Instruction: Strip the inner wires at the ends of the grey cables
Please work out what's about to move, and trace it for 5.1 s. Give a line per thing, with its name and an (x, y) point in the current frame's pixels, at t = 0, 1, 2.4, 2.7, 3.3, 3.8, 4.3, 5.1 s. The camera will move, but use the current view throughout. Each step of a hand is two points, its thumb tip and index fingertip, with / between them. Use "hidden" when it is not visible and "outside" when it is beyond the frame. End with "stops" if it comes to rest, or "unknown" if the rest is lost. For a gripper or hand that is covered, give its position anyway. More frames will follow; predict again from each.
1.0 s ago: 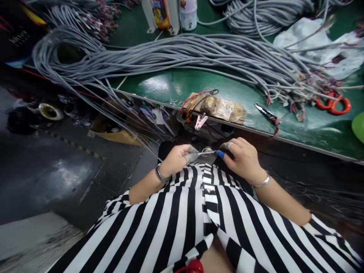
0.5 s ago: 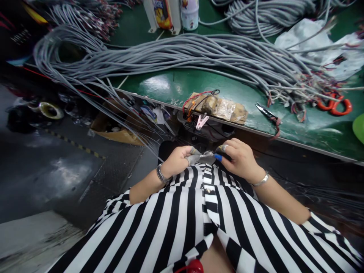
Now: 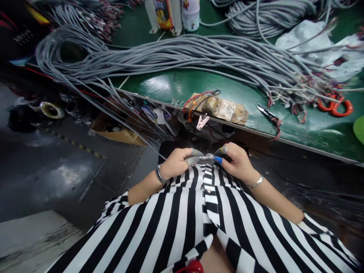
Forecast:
grey cables with exposed inner wires: (195, 160) (197, 159) (195, 149) (203, 159) (204, 161) (204, 159) (204, 160) (204, 162)
left hand: (198, 160)/(202, 158) (201, 159)/(201, 161) (198, 151)/(197, 154) (208, 159)/(209, 156) (206, 159)/(209, 159) (206, 159)/(206, 157) (205, 160)/(202, 162) (206, 162)/(201, 165)
right hand: (218, 158)/(220, 159) (217, 155)/(218, 156) (237, 148)/(236, 147) (239, 158)/(239, 157) (231, 160)/(232, 161) (225, 157)/(224, 159) stops

